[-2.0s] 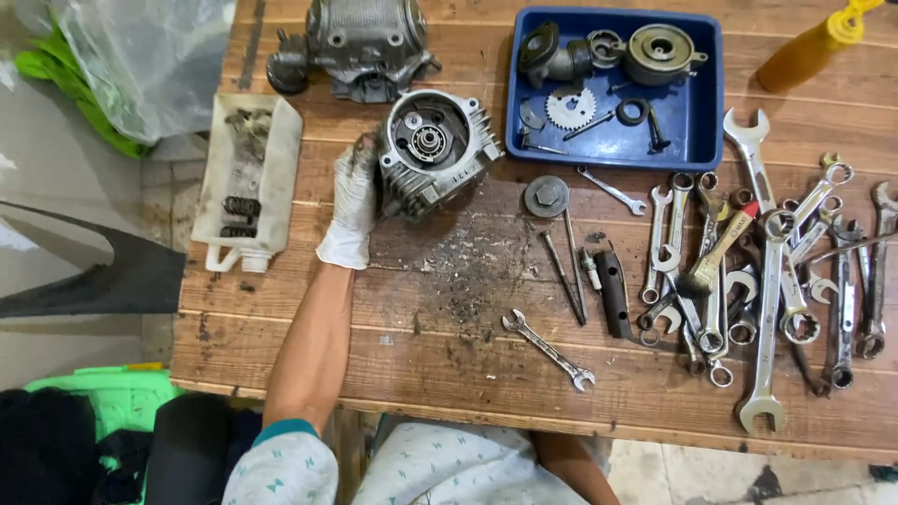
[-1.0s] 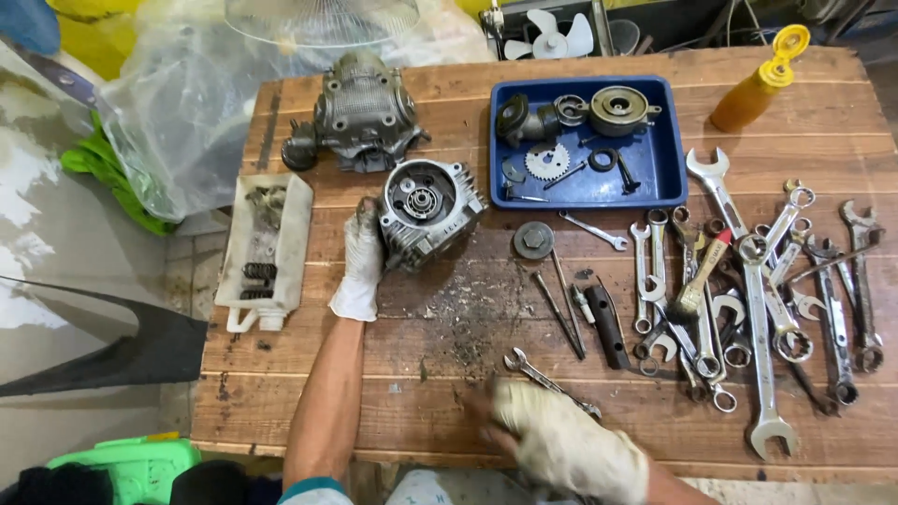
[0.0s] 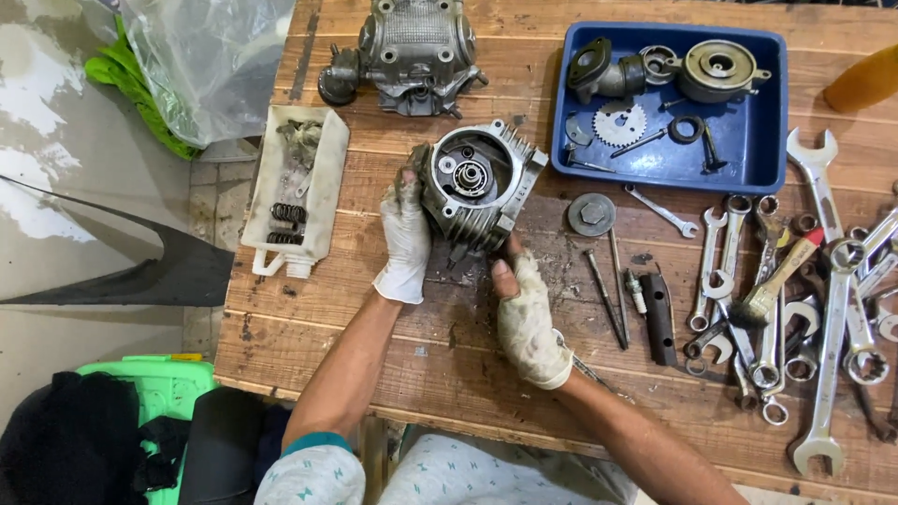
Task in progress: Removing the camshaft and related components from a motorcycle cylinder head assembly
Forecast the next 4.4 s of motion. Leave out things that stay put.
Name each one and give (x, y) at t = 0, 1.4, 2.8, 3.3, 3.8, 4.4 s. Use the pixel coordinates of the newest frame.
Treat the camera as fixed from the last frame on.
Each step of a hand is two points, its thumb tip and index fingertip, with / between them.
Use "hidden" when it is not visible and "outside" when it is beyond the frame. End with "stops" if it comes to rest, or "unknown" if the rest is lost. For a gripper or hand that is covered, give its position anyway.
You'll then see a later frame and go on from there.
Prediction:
finned aluminium cylinder head with round cam opening: (480, 185) (474, 183) (478, 186) (516, 205) (534, 234) (540, 246)
short steel camshaft with bearing: (470, 175) (468, 177) (468, 179) (508, 196) (526, 224) (536, 238)
small double open-ended wrench: (589, 372) (620, 323) hidden hidden (649, 280) (649, 280)
long dark steel bolt: (606, 299) (617, 289) (651, 278) stops
left hand: (414, 156)/(431, 163) (411, 163)/(438, 171) (462, 162)/(456, 121) (511, 180)/(513, 145) (541, 208)/(548, 160) (545, 217)/(554, 175)
right hand: (501, 263)/(509, 230) (607, 325)/(607, 310) (532, 168)/(545, 125) (567, 218)/(566, 203) (584, 259)/(590, 248) (548, 245)/(555, 223)

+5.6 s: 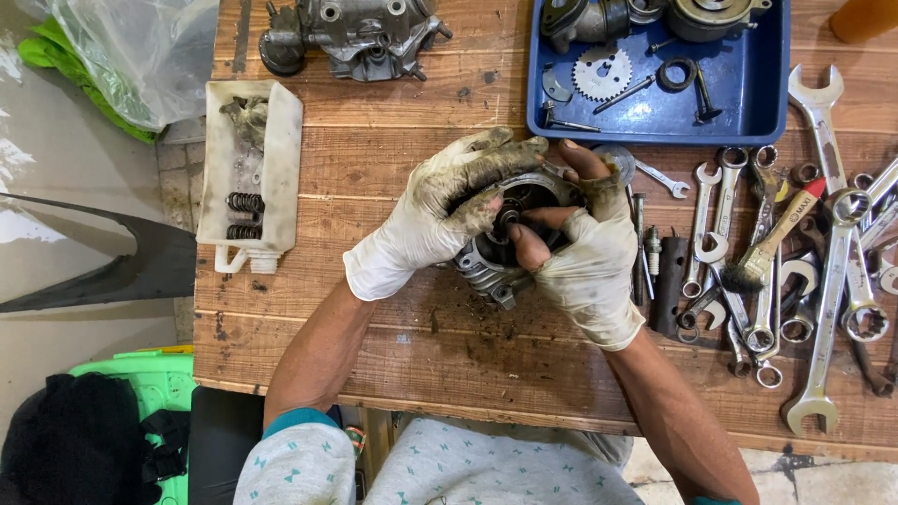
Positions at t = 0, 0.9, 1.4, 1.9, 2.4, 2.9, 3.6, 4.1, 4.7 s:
finned aluminium cylinder head with round cam opening: (514, 233) (510, 234) (510, 234) (509, 233) (506, 232) (505, 233) (532, 232) (539, 245) (537, 253)
left hand: (509, 199)/(525, 150) (508, 199)/(522, 149) (505, 197)/(523, 151) (506, 198)/(527, 152) (506, 193)/(527, 148) (503, 194)/(520, 150) (537, 273)/(575, 232) (552, 302)/(591, 262) (560, 330)/(598, 280)
right hand: (512, 223)/(522, 204) (530, 230)/(517, 207) (538, 235)/(514, 205) (550, 240)/(518, 209) (549, 243)/(517, 203) (527, 227)/(519, 202) (539, 282)/(546, 270) (559, 296)/(555, 271) (548, 302)/(555, 304)

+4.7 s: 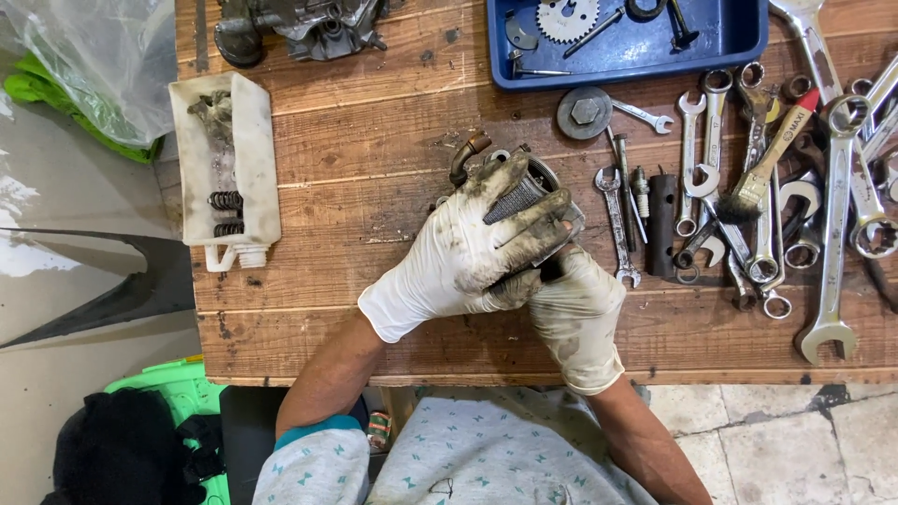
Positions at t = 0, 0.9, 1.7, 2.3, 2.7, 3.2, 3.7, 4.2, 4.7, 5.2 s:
finned aluminium cylinder head with round cam opening: (515, 208) (519, 207) (526, 211) (531, 217) (535, 224) (530, 225) (516, 213) (500, 192) (489, 177) (482, 170)
short steel camshaft with bearing: hidden hidden (544, 273) (571, 298) (594, 315) (595, 297) (590, 298) (568, 287) (566, 277) (561, 275)
left hand: (542, 280)/(575, 224) (537, 280)/(569, 228) (529, 271)/(568, 227) (547, 294)/(553, 223) (576, 332)/(585, 248) (551, 277)/(570, 207) (509, 229)/(520, 168) (491, 180)/(497, 124) (476, 160)/(483, 106) (467, 145)/(475, 97)
right hand: (536, 258)/(543, 259) (527, 256)/(535, 249) (543, 275)/(560, 263) (601, 325)/(608, 310) (636, 342)/(622, 318) (632, 322)/(620, 302) (620, 322)/(624, 302) (590, 303)/(594, 290) (587, 296)/(593, 279) (586, 298)/(598, 278)

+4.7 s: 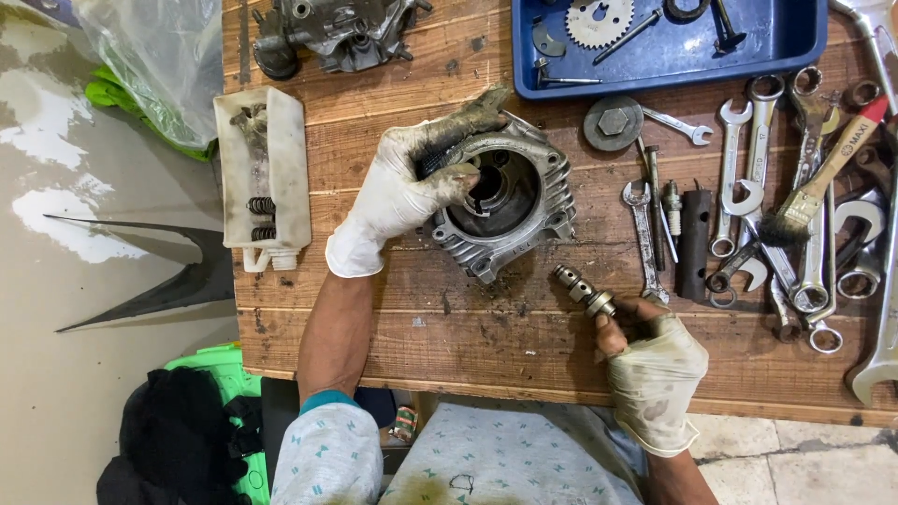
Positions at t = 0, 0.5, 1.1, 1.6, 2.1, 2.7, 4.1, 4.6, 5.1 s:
finned aluminium cylinder head with round cam opening: (501, 194) (494, 187) (485, 172) (482, 155) (475, 147) stops
left hand: (487, 177)/(496, 121) (478, 163)/(489, 112) (461, 140)/(482, 95) (451, 118)/(449, 95) (446, 107)/(447, 90) (444, 104)/(449, 77) (442, 109)/(440, 52) (451, 118)/(454, 66) (450, 138)/(459, 67)
right hand: (607, 314)/(616, 296) (609, 315)/(623, 295) (603, 324)/(604, 285) (582, 311)/(606, 280) stops

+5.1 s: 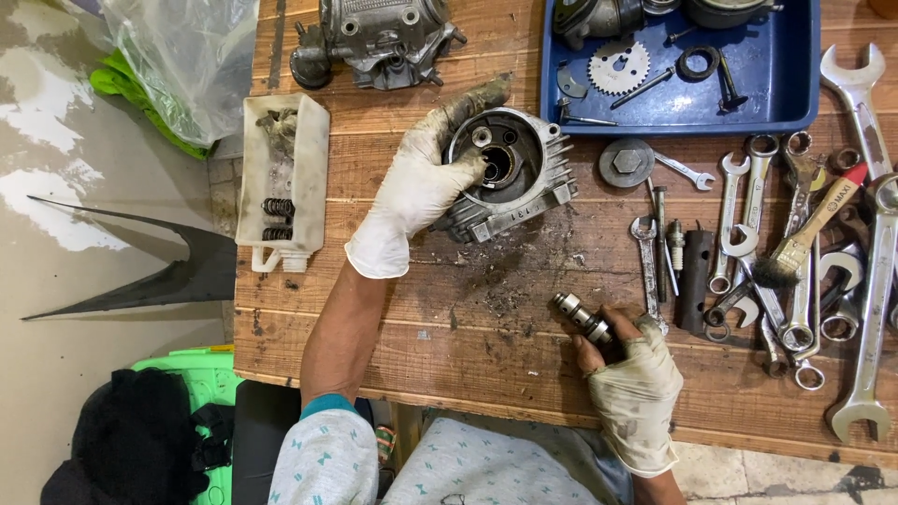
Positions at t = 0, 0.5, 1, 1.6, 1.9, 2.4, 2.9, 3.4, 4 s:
finned aluminium cylinder head with round cam opening: (505, 171) (504, 172) (507, 171) (506, 172) (506, 172) (506, 171) (504, 174) (511, 179) (539, 235)
short steel camshaft with bearing: (585, 318) (584, 318) (584, 318) (585, 319) (585, 319) (637, 303) (675, 95) (662, 104) (666, 105)
left hand: (486, 161)/(503, 98) (483, 163)/(497, 98) (490, 161)/(504, 98) (481, 161)/(505, 100) (488, 159)/(502, 100) (497, 156)/(505, 97) (487, 163)/(503, 100) (483, 166)/(507, 106) (506, 241)/(522, 174)
right hand: (582, 337)/(611, 307) (582, 337)/(609, 307) (583, 337)/(610, 307) (584, 337)/(611, 306) (583, 338)/(611, 307) (627, 317)/(644, 281) (682, 102)/(696, 68) (676, 103)/(684, 69) (571, 257)/(593, 194)

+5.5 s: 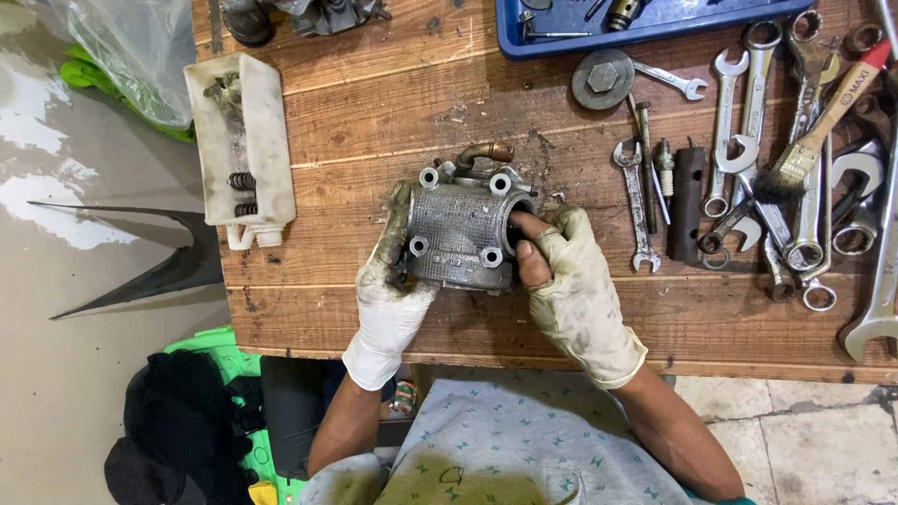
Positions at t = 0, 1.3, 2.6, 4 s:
left hand: (438, 244)/(407, 197) (402, 243)/(388, 227) (452, 275)/(439, 253) (460, 267)/(450, 262)
right hand: (529, 247)/(518, 219) (508, 251)/(509, 253) (507, 256)/(510, 262) (509, 259)/(509, 260)

